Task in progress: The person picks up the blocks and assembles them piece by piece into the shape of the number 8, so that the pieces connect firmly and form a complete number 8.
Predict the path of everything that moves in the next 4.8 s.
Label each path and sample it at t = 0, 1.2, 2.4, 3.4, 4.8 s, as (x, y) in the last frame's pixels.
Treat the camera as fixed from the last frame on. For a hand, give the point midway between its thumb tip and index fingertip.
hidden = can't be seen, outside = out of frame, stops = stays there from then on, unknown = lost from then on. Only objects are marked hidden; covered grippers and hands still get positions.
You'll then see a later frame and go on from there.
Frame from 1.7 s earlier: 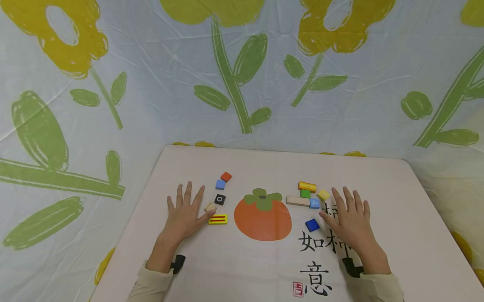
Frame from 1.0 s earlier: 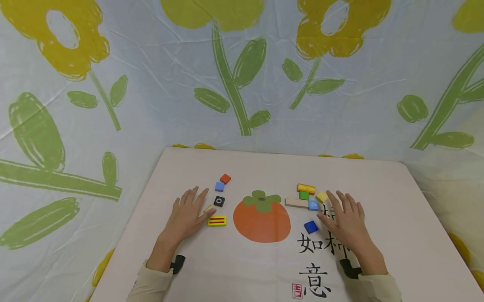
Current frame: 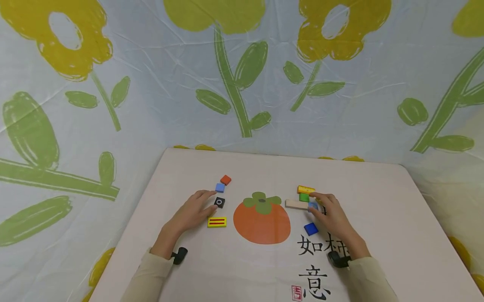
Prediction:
black square block with white ring: (219, 202) (220, 202) (221, 202) (240, 197) (252, 195)
long plain wooden block: (296, 204) (296, 203) (294, 204) (271, 200) (266, 203)
left hand: (217, 201) (221, 203) (222, 203) (242, 199) (254, 197)
right hand: (312, 203) (302, 206) (299, 207) (275, 202) (270, 205)

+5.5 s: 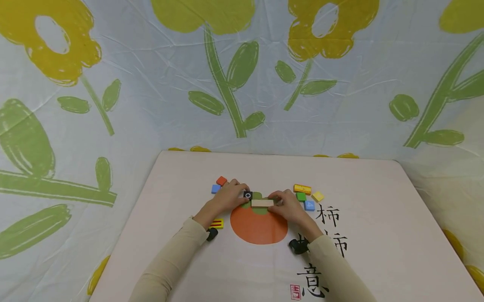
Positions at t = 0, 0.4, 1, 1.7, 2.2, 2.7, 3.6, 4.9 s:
small plain wooden square block: hidden hidden hidden hidden (206, 214) (206, 214) (207, 212) (227, 207)
left hand: (250, 197) (250, 198) (250, 198) (243, 192) (219, 194) (204, 205) (206, 213) (226, 211)

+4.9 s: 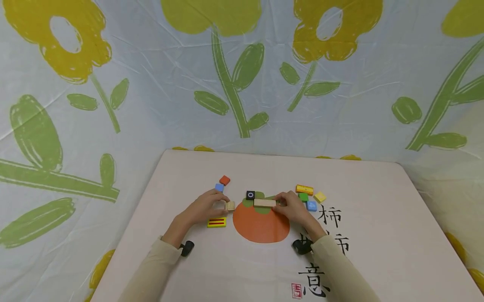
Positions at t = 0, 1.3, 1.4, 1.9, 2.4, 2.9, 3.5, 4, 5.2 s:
small plain wooden square block: (230, 206) (250, 210) stops
left hand: (229, 210) (250, 213) stops
right hand: (274, 205) (274, 205) (274, 205) (274, 205) (275, 205) (285, 201) (308, 200) (323, 197) (324, 201)

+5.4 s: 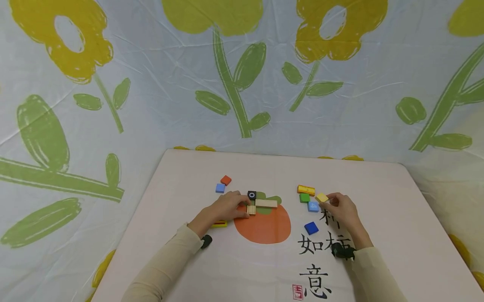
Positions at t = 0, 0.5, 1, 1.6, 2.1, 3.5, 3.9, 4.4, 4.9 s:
yellow square block: (321, 198) (317, 195) (301, 191) (281, 193) stops
right hand: (326, 202) (322, 197) (305, 193) (285, 195) (283, 197) (284, 197) (286, 197) (288, 197) (298, 198)

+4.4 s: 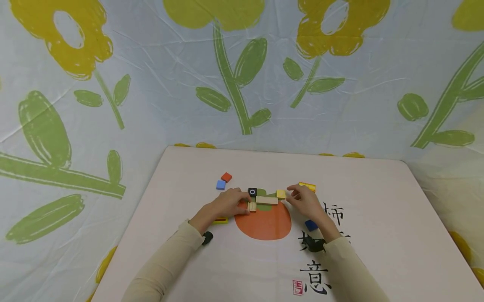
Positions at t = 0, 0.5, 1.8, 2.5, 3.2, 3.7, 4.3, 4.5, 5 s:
light blue square block with white print: (314, 203) (314, 203) (314, 203) (314, 203) (303, 202) (288, 204) (283, 208) stops
right hand: (289, 194) (298, 195) (320, 203) (319, 205) (309, 204) (293, 207) (288, 210) stops

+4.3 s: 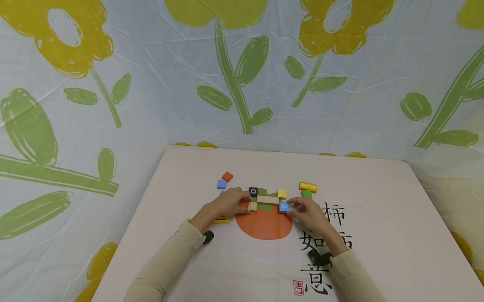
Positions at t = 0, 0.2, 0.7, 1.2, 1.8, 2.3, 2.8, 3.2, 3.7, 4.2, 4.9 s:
left hand: (252, 209) (252, 209) (252, 209) (253, 209) (253, 209) (250, 207) (238, 196) (222, 185) (221, 186) (220, 186) (223, 193)

